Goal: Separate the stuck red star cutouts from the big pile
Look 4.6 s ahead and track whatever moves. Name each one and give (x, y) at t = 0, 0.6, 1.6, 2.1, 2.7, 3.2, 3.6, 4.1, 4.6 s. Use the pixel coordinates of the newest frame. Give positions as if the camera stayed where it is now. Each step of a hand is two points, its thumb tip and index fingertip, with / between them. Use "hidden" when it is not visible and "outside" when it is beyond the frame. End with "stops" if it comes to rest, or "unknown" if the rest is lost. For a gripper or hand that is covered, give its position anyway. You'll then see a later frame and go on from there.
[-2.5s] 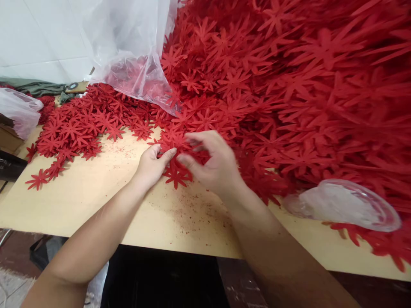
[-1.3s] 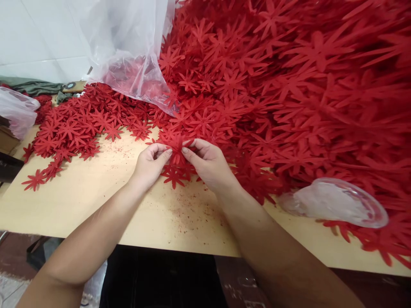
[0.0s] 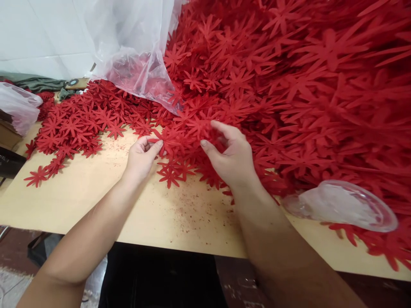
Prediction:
stack of red star cutouts: (170, 140) (182, 142) (182, 145) (184, 146) (175, 150) (175, 147) (178, 145) (182, 144) (180, 153)
left hand: (165, 141)/(160, 145) (183, 148)/(174, 143) (182, 152)/(179, 147) (185, 152)/(181, 151) (173, 144)/(166, 135) (160, 144)/(159, 132) (158, 145)/(159, 135) (186, 154)/(184, 152) (181, 156)/(187, 152)
right hand: (198, 140)/(206, 128) (184, 143)/(189, 155) (177, 150)/(181, 157) (188, 145)/(188, 163) (172, 164)/(171, 158) (181, 151)/(179, 149) (186, 148)/(192, 144) (189, 144)/(189, 159) (179, 154)/(178, 161)

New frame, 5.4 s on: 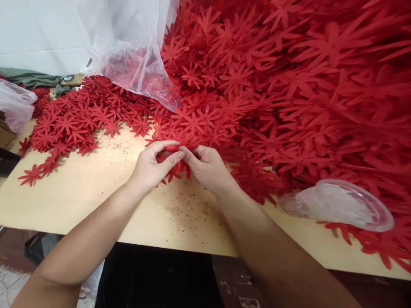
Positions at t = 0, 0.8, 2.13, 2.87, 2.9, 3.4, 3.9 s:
stack of red star cutouts: (178, 149) (177, 142) (174, 141) (175, 152) (175, 152) (172, 141) (175, 150)
left hand: (183, 152)/(180, 147) (172, 144)/(169, 153) (179, 148)/(169, 153) (186, 155)/(181, 152) (185, 154)/(180, 154) (167, 140)/(166, 135) (179, 151)/(174, 154)
right hand: (178, 147)/(184, 162) (179, 147)/(193, 163) (196, 133)/(206, 150) (177, 147)/(190, 149) (176, 147)/(188, 149) (195, 141)/(201, 125) (168, 156)/(175, 153)

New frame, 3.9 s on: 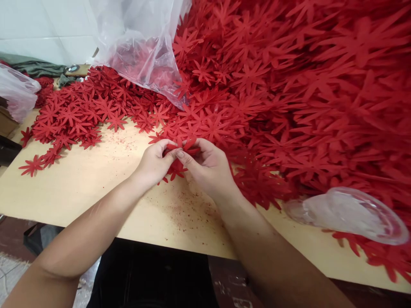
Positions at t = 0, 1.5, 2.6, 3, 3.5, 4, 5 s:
stack of red star cutouts: (181, 147) (179, 142) (176, 143) (182, 141) (186, 140) (177, 138) (176, 144)
left hand: (185, 148)/(179, 151) (180, 149)/(173, 154) (176, 146)/(169, 151) (183, 148)/(174, 153) (185, 143)/(176, 142) (176, 137)/(164, 144) (182, 144)/(177, 153)
right hand: (174, 152)/(180, 150) (201, 134)/(207, 142) (207, 136)/(213, 131) (176, 153)/(183, 153) (185, 144)/(197, 153) (194, 138)/(201, 148) (176, 150)/(176, 149)

